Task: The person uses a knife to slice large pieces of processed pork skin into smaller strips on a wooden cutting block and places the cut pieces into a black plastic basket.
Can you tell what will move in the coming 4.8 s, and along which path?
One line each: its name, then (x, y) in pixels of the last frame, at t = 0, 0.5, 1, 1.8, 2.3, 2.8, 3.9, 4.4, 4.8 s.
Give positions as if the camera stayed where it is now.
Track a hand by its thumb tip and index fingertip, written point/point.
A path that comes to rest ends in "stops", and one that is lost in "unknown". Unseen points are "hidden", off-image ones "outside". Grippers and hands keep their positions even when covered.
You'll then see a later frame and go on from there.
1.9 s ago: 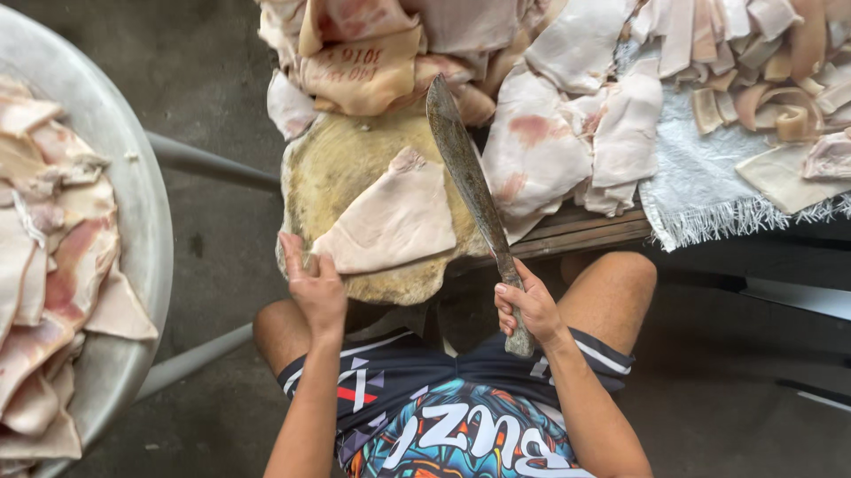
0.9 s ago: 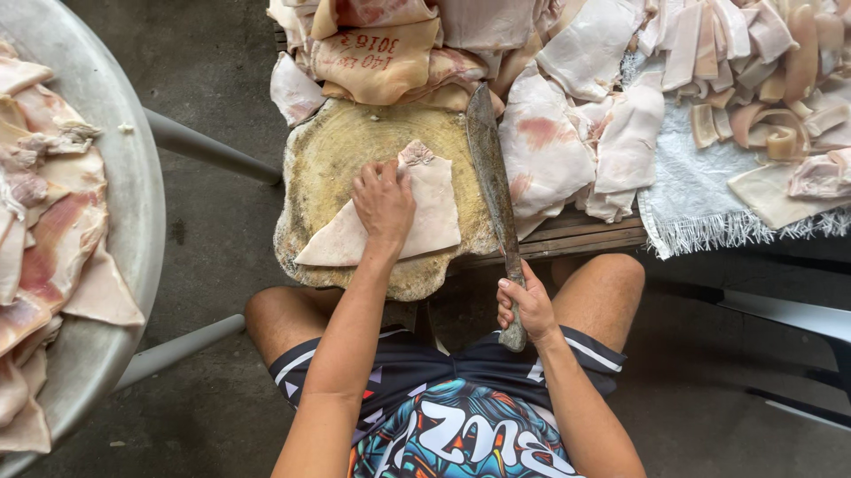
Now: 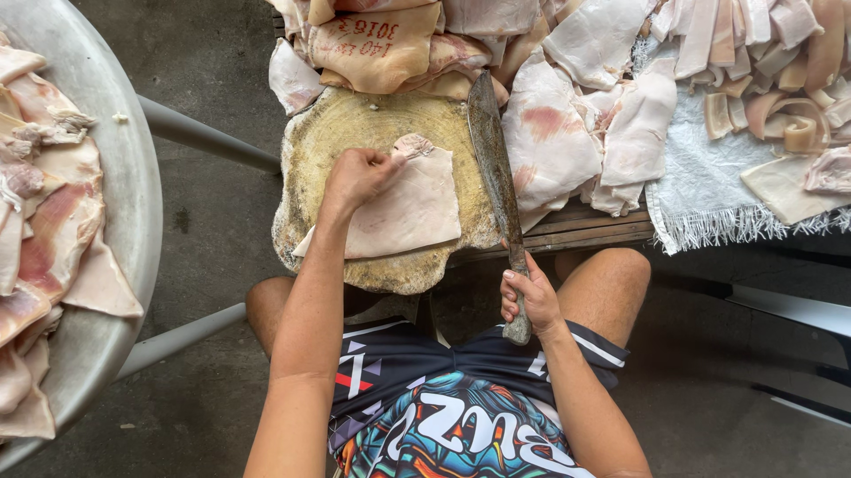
long machete-style knife: (503, 206) (498, 204) (502, 206) (400, 218) (396, 209) (391, 216) (454, 203) (511, 192) (482, 209)
triangular slab of pork skin: (399, 208) (412, 197) (422, 184) (427, 179) (421, 174) (421, 171) (428, 181) (433, 181) (348, 225)
small ragged pork skin scrap: hidden hidden hidden hidden hidden hidden (300, 82) (286, 71) (286, 71)
left hand: (401, 167)/(389, 171) (414, 150)/(415, 143) (370, 199)/(366, 194) (352, 215)/(357, 219) (349, 213)/(354, 217) (347, 214)/(352, 216) (313, 80)/(305, 74) (407, 172)/(382, 164) (353, 219)/(340, 198)
right hand: (508, 273)/(505, 240) (503, 273)/(499, 242) (507, 273)/(504, 241) (447, 304)/(442, 267) (439, 293)/(432, 255) (435, 295)/(426, 261) (484, 282)/(485, 244) (523, 265)/(532, 230) (502, 273)/(506, 235)

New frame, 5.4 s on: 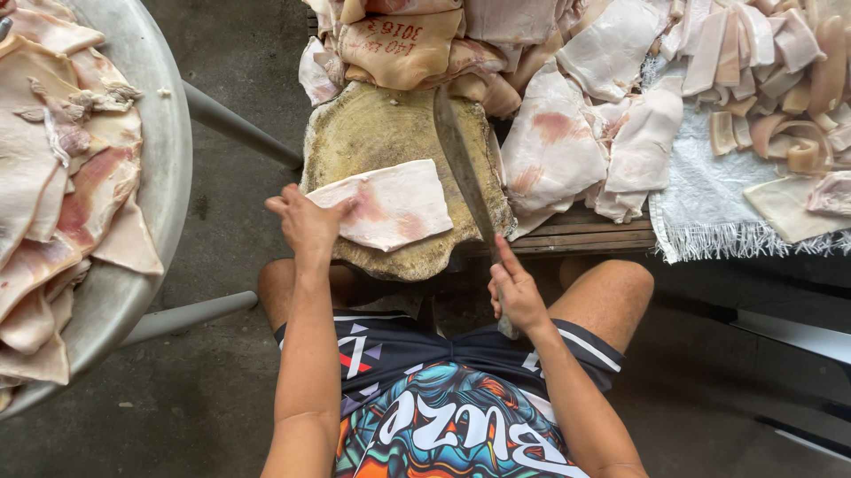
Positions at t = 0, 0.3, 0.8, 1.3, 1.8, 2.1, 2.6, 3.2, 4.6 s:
long machete-style knife: (479, 207) (430, 195) (431, 197) (433, 204) (448, 181) (431, 208) (449, 216) (444, 200) (459, 197)
triangular slab of pork skin: (386, 204) (383, 198) (386, 203) (389, 215) (383, 207) (382, 205) (375, 211) (374, 204) (371, 214)
pork skin strip: hidden hidden hidden hidden hidden hidden (440, 192) (446, 178) (466, 161)
left hand: (352, 208)/(293, 196) (335, 197)/(298, 197) (336, 203)/(332, 193) (338, 235)/(330, 214) (329, 218)/(327, 200) (327, 217)/(325, 198) (324, 213)/(323, 196) (324, 213)/(319, 196) (335, 215)/(332, 196)
right hand: (494, 273)/(497, 237) (455, 280)/(457, 244) (455, 281)/(457, 242) (459, 285)/(460, 250) (482, 300)/(490, 259) (456, 281)/(453, 243) (483, 293)/(481, 254) (476, 284)/(476, 247) (479, 260)/(480, 228)

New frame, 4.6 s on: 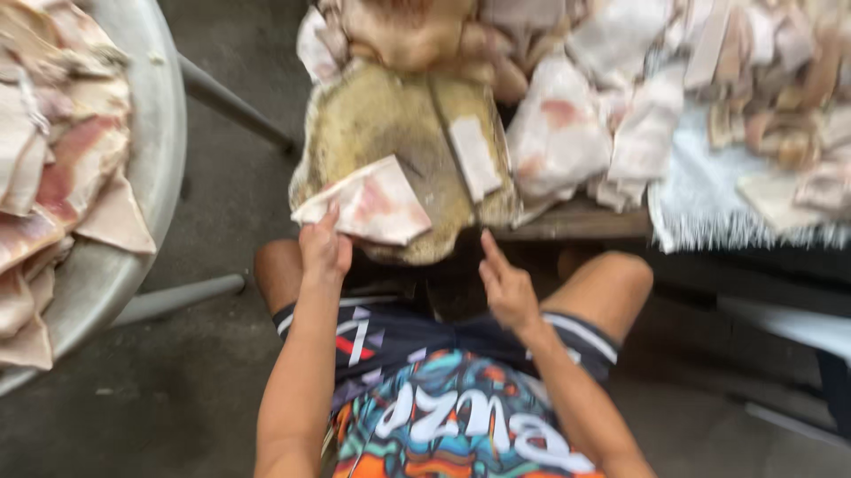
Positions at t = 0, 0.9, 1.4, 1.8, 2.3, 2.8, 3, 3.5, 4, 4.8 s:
long machete-style knife: (468, 190) (436, 206) (441, 198) (432, 206) (403, 216) (460, 179) (409, 231) (403, 216) (416, 248) (410, 214)
triangular slab of pork skin: (372, 204) (392, 208) (392, 205) (384, 206) (378, 205) (381, 204) (374, 216) (367, 205) (318, 203) (399, 209)
pork skin strip: hidden hidden hidden hidden hidden hidden hidden (407, 201) (399, 203) (423, 165)
left hand: (335, 203)/(333, 184) (356, 212)/(357, 192) (366, 202)/(367, 184) (355, 197)/(357, 181) (348, 211)/(339, 194) (347, 206)/(341, 193) (349, 207)/(344, 191) (369, 207)/(370, 199) (296, 205)/(304, 188) (387, 216)/(379, 205)
right hand: (484, 255)/(488, 222) (465, 298)/(463, 263) (469, 262)/(466, 226) (468, 292)/(468, 258) (438, 288)/(432, 253) (469, 310)/(482, 284) (441, 290)/(434, 257) (435, 287)/(431, 251) (454, 321)/(449, 286) (446, 296)/(443, 259)

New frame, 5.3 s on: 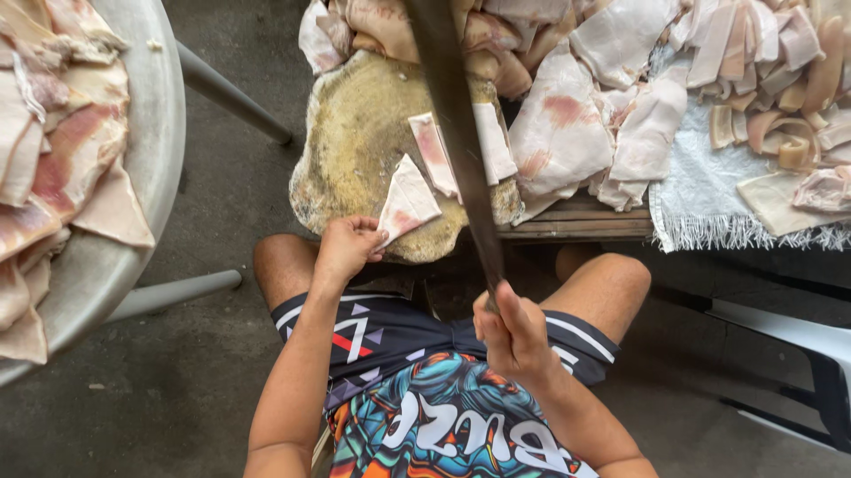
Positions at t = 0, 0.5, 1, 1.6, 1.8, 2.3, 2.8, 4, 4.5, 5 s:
long machete-style knife: (468, 173) (444, 199) (438, 191) (455, 170) (428, 201) (428, 211) (435, 221) (438, 204) (406, 209) (416, 186)
pork skin strip: (432, 154) (447, 158) (458, 136) stops
pork skin strip: hidden (441, 184) (448, 159) stops
left hand: (385, 230)/(382, 226) (392, 222)/(390, 218) (402, 230)/(397, 216) (402, 229)/(393, 219) (401, 229)/(393, 218) (393, 231)/(391, 218) (417, 219)/(401, 193) (408, 219)/(405, 199) (408, 230)/(398, 227) (402, 228)/(395, 226)
right hand: (481, 310)/(500, 280) (469, 266)/(470, 232) (470, 280)/(473, 241) (491, 315)/(507, 280) (459, 293)/(458, 259) (466, 277)/(466, 242) (471, 301)/(468, 264) (464, 267)/(466, 231) (441, 284)/(436, 250) (461, 301)/(467, 270)

